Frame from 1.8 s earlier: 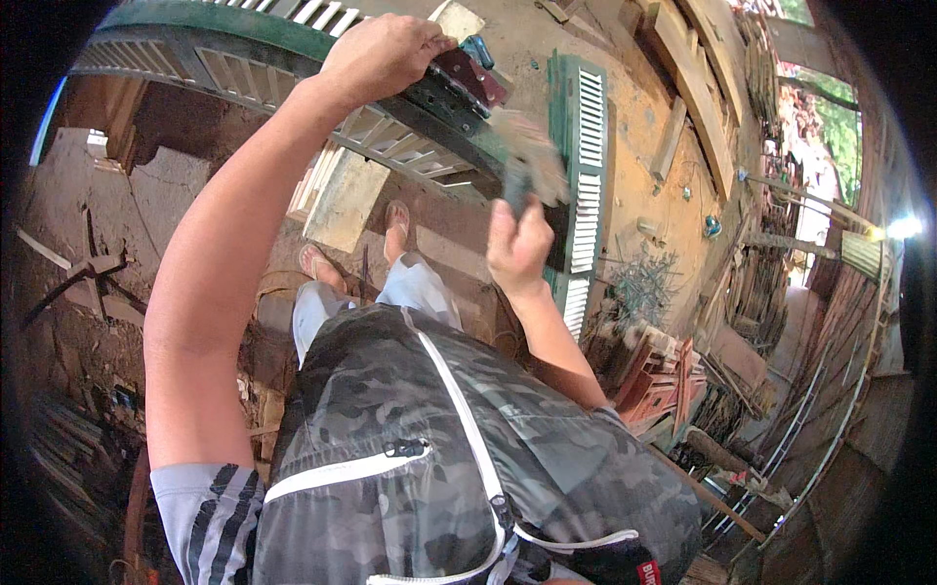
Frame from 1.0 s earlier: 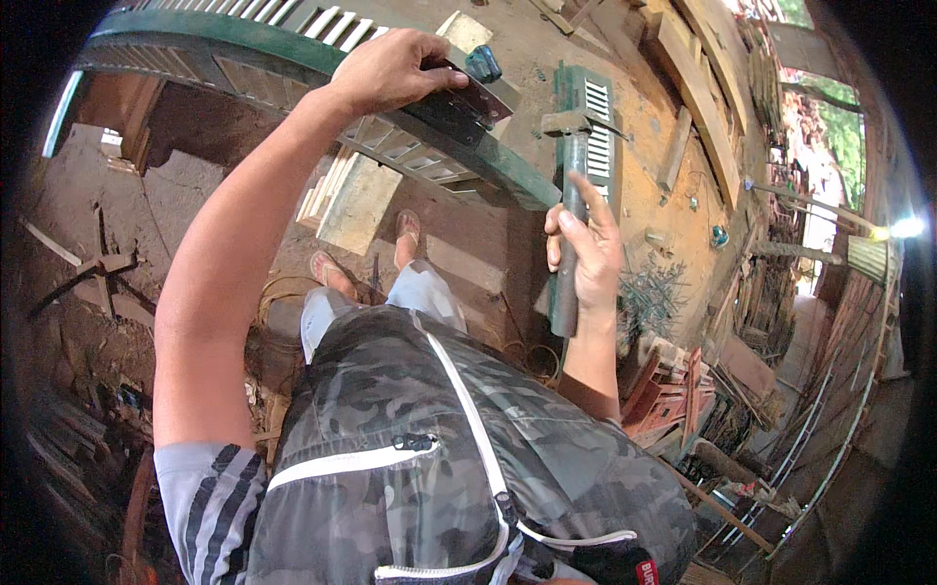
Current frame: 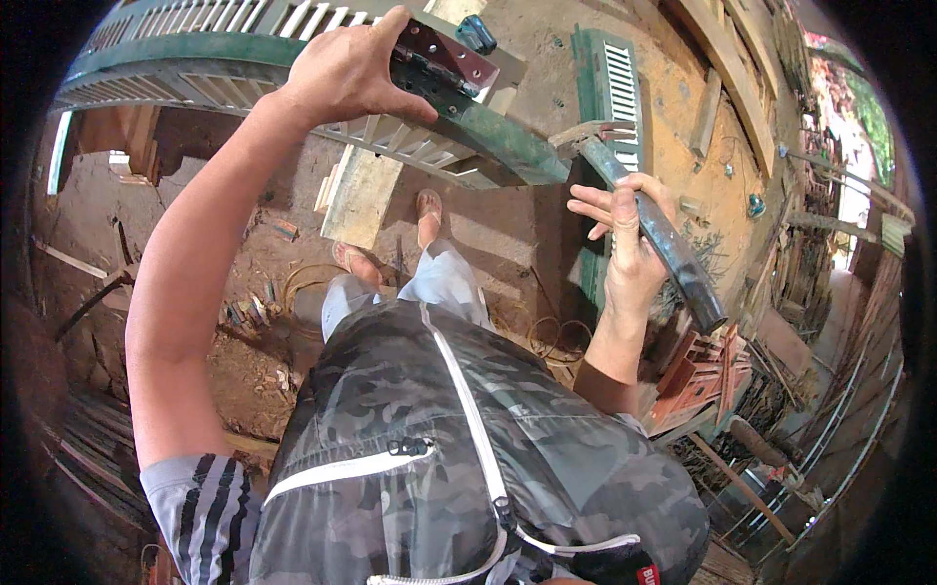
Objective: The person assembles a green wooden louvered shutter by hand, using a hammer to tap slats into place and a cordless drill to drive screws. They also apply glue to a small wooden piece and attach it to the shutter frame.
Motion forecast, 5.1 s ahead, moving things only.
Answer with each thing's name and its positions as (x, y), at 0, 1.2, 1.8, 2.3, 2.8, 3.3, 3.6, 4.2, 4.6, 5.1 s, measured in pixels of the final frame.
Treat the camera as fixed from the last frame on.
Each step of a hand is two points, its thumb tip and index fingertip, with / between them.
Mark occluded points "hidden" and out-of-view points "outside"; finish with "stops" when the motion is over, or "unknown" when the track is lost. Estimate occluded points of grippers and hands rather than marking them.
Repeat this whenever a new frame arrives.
claw hammer with gray metal handle: (637, 212) (591, 149) (534, 155) (574, 135) (656, 137) (474, 101) (473, 92) (490, 149) (455, 236) (468, 178)
green louvered shutter with white slats: (271, 85) (237, 68) (232, 52) (213, 62) (200, 63) (210, 74) (199, 76) (203, 65) (190, 93) (189, 85)
metal butt hinge: (439, 66) (431, 71) (416, 75) (415, 72) (422, 71) (451, 75) (432, 78) (466, 113) (430, 141) (438, 128)
left hand: (421, 107)/(403, 27) (425, 37)/(396, 45) (407, 39)/(362, 56) (394, 42)/(381, 54) (409, 36)/(399, 49) (434, 52)/(454, 49) (423, 53)/(436, 52) (220, 107)/(277, 72) (208, 145)/(253, 113) (213, 132)/(260, 95)
right hand: (624, 189)/(619, 180) (558, 126)/(573, 115) (513, 132)/(528, 123) (540, 122)/(548, 114) (672, 102)/(654, 125) (511, 52)/(475, 96) (537, 41)/(486, 89) (564, 124)/(516, 155) (526, 220)/(482, 246) (535, 164)/(486, 184)

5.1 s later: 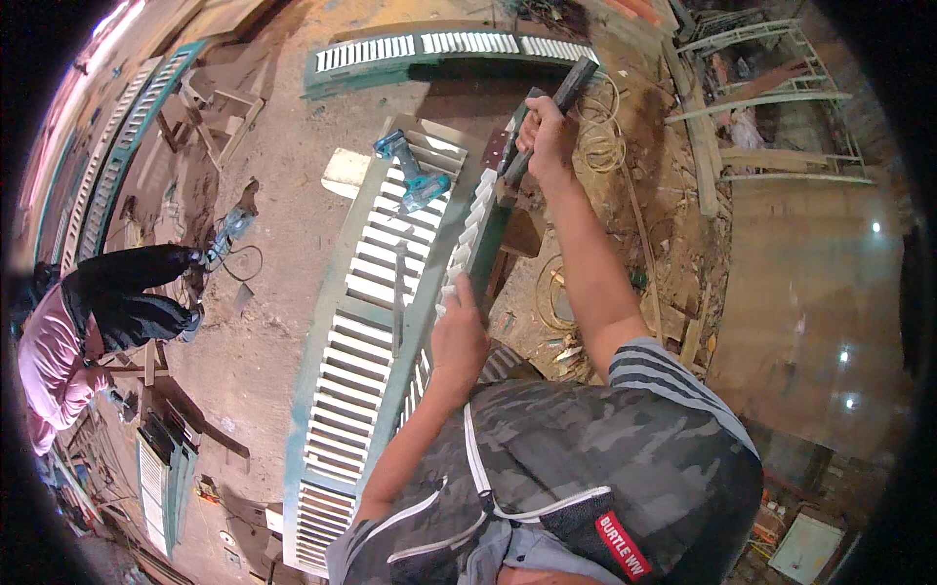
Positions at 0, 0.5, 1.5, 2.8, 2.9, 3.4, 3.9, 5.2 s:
claw hammer with gray metal handle: (542, 127) (535, 126) (531, 135) (520, 230) (520, 227) (505, 263) hidden (645, 190)
green louvered shutter with white slats: (432, 344) (424, 345) (428, 326) (409, 402) (409, 394) (402, 376) (429, 314) (471, 365)
metal butt hinge: (498, 149) (479, 144) (475, 138) (478, 120) (477, 118) (456, 150) (477, 146) (564, 231)
left hand: (476, 313)/(455, 275) (448, 374)/(428, 318) (434, 397)/(415, 341) (344, 491)/(368, 483) (386, 467)/(386, 460) (406, 418)/(401, 412) (451, 321)/(417, 294) (516, 353)/(507, 315)
right hand: (535, 95)/(545, 119) (535, 90)/(540, 111) (577, 45)/(584, 72) (464, 161)/(503, 126) (466, 161)/(506, 125) (443, 185)/(486, 142) (461, 191)/(504, 154) (606, 152)/(601, 154)

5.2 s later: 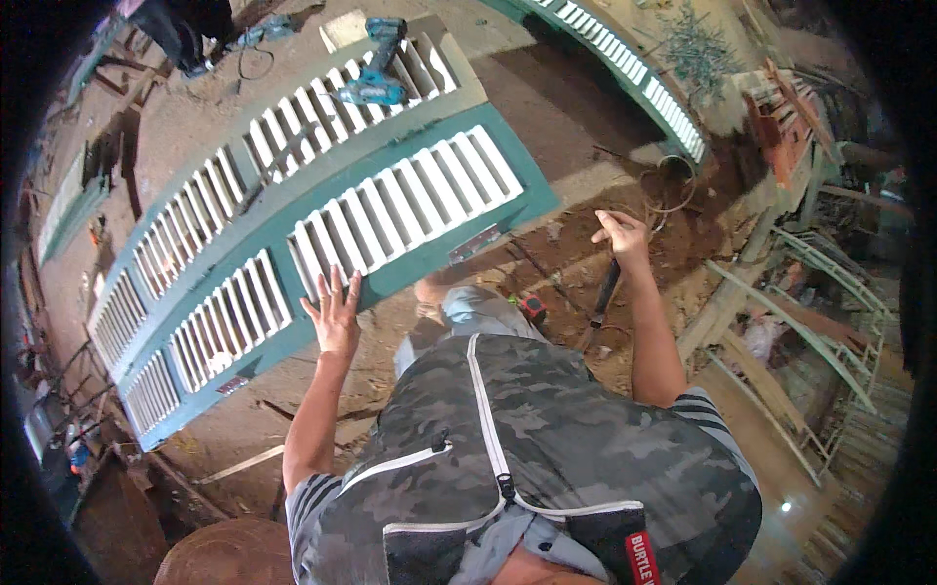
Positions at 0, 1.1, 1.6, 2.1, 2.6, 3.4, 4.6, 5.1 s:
claw hammer with gray metal handle: (608, 285) (542, 170) (539, 178) (546, 200) (563, 215) (638, 198) (646, 188) (651, 192)
flat steel pry bar with claw head: (275, 165) (275, 165) (275, 165) (271, 169) (447, 163) (536, 196) (542, 209) (541, 211)
metal butt hinge: (476, 243) (468, 258) (468, 271) (472, 261) stops
left hand: (341, 313)/(357, 272) (461, 273)/(458, 265) (456, 285)/(455, 289) (291, 190)/(278, 174) (453, 183)/(456, 156) (530, 187)/(527, 173) (539, 214)/(534, 206) (539, 218)/(535, 215)
right hand: (601, 210)/(598, 210) (563, 157)/(549, 143) (576, 184)/(565, 171) (566, 221)/(577, 208) (567, 237)/(571, 235) (642, 211)/(649, 220) (647, 196)/(646, 201) (649, 194)/(647, 209)

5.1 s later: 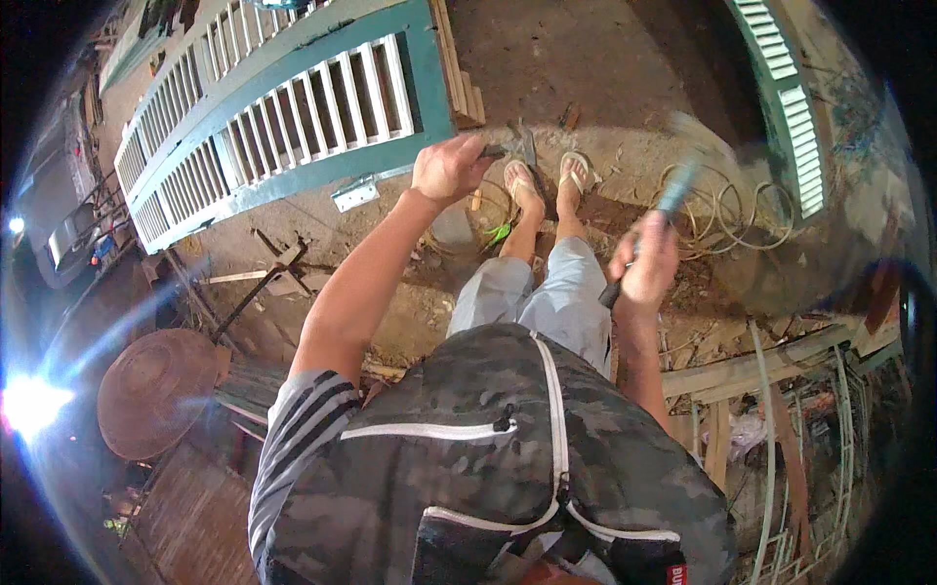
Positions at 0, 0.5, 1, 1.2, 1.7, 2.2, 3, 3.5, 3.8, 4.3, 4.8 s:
claw hammer with gray metal handle: (662, 212) (691, 224) (713, 217) (644, 200) (524, 197) (534, 207) (528, 190) (498, 93) (482, 10) outside (391, 4)
flat steel pry bar with claw head: (451, 161) (450, 152) (389, 233) (361, 207) (356, 210) (387, 199) (370, 208) (398, 143) (381, 109) (375, 98) (376, 99)
metal butt hinge: (354, 195) (354, 195) (354, 195) (354, 195) (354, 195) (378, 173) (388, 172) (355, 194) stops
left hand: (487, 164)/(478, 158) (489, 150)/(478, 141) (406, 212)/(394, 205) (378, 207)/(355, 191) (363, 197)/(342, 187) (354, 167)/(367, 175) (366, 179)/(371, 186) (420, 106)/(405, 114) (391, 59)/(378, 79) (378, 52)/(372, 69) (389, 66)/(379, 80)
right hand: (656, 214)/(638, 233) (680, 215)/(657, 230) (706, 214)/(696, 237) (640, 209)/(638, 232) (536, 216)/(556, 233) (548, 226)/(569, 244) (542, 205)/(567, 221) (522, 109)/(551, 124) (512, 20)/(546, 36) outside (431, 9)/(461, 11)

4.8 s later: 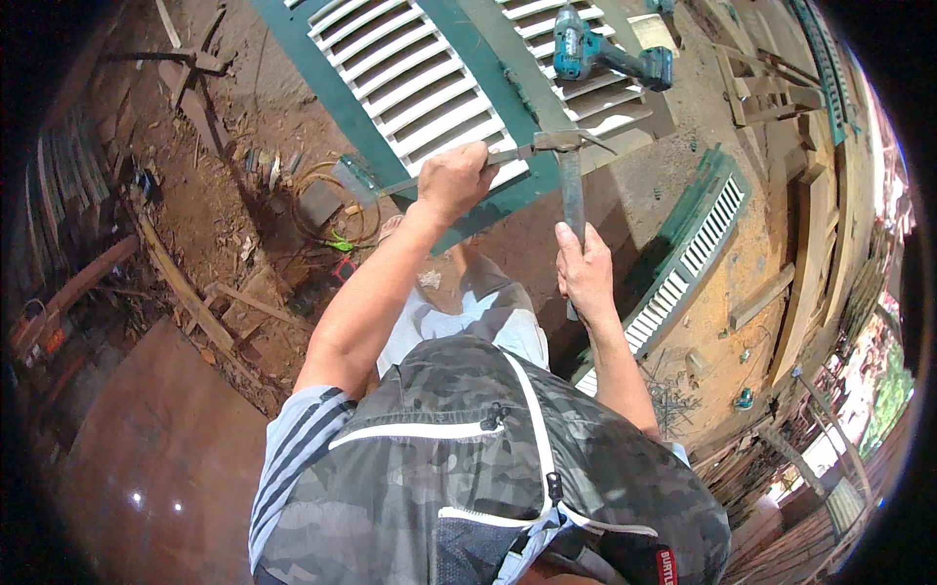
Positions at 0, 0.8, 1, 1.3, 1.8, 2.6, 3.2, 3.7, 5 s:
claw hammer with gray metal handle: (572, 205) (587, 209) (766, 256) (758, 289) (569, 258) (506, 200) (507, 173) (490, 182) (490, 182)
flat steel pry bar with claw head: (461, 167) (452, 175) (457, 182) (444, 234) (365, 215) (392, 218) (397, 225) (412, 226) (354, 271)
metal butt hinge: (356, 180) (356, 180) (356, 180) (356, 180) (366, 179) (370, 174) (368, 174) (373, 169) (377, 158)
left hand: (495, 166)/(480, 163) (492, 166)/(480, 163) (501, 180)/(499, 169) (485, 231)/(485, 223) (381, 180)/(375, 189) (362, 168)/(374, 171) (388, 172)/(388, 174) (397, 173)/(403, 168) (354, 237)/(359, 236)
right hand: (568, 226)/(568, 243) (572, 224)/(577, 240) (764, 251)/(744, 259) (774, 285)/(745, 286) (563, 272)/(552, 285) (505, 212)/(508, 231) (503, 181)/(506, 202) (382, 189)/(410, 161) (386, 184)/(400, 156)

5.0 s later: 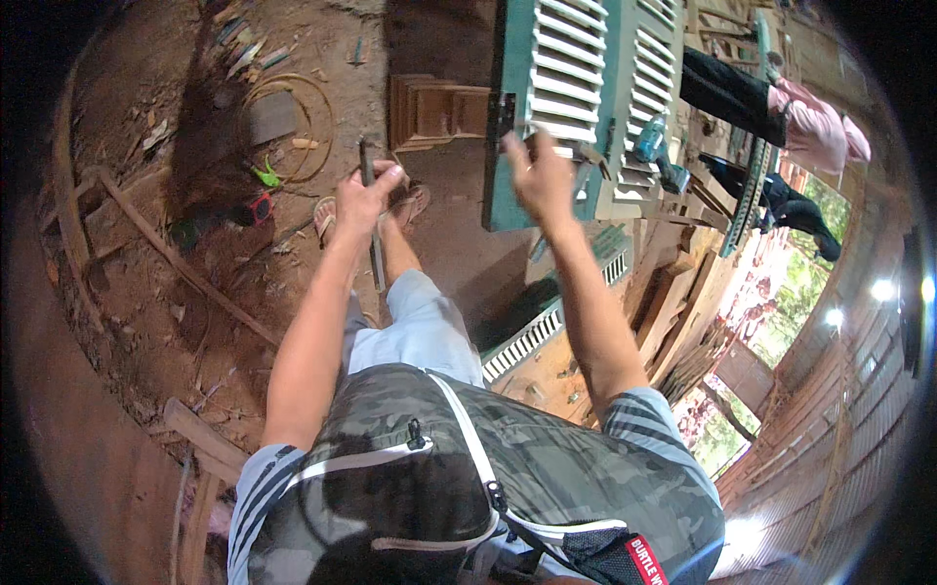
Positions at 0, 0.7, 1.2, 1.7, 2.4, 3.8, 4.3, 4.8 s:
claw hammer with gray metal handle: (580, 187) (580, 187) (580, 187) (580, 187) (562, 195) (566, 60) (544, 86) (525, 130)
flat steel pry bar with claw head: (370, 208) (470, 79) (378, 87) (399, 129) (408, 142) (452, 177) (455, 182) (453, 196)
metal butt hinge: (505, 114) (480, 125) (405, 120) (445, 132) (461, 134) (469, 130) (467, 142) (466, 155)
left hand: (401, 170)/(397, 171) (500, 95)/(470, 83) (399, 85)/(388, 84) (426, 105)/(406, 111) (447, 113)/(428, 118) (471, 137)/(461, 143) (472, 145)/(468, 153) (473, 161)/(467, 170)
right hand: (504, 142)/(522, 128) (596, 208)/(591, 219) (655, 164)/(651, 170) (623, 211)/(624, 212) (537, 209)/(556, 209) (550, 87)/(554, 53) (538, 106)/(535, 67) (526, 149)/(509, 108)

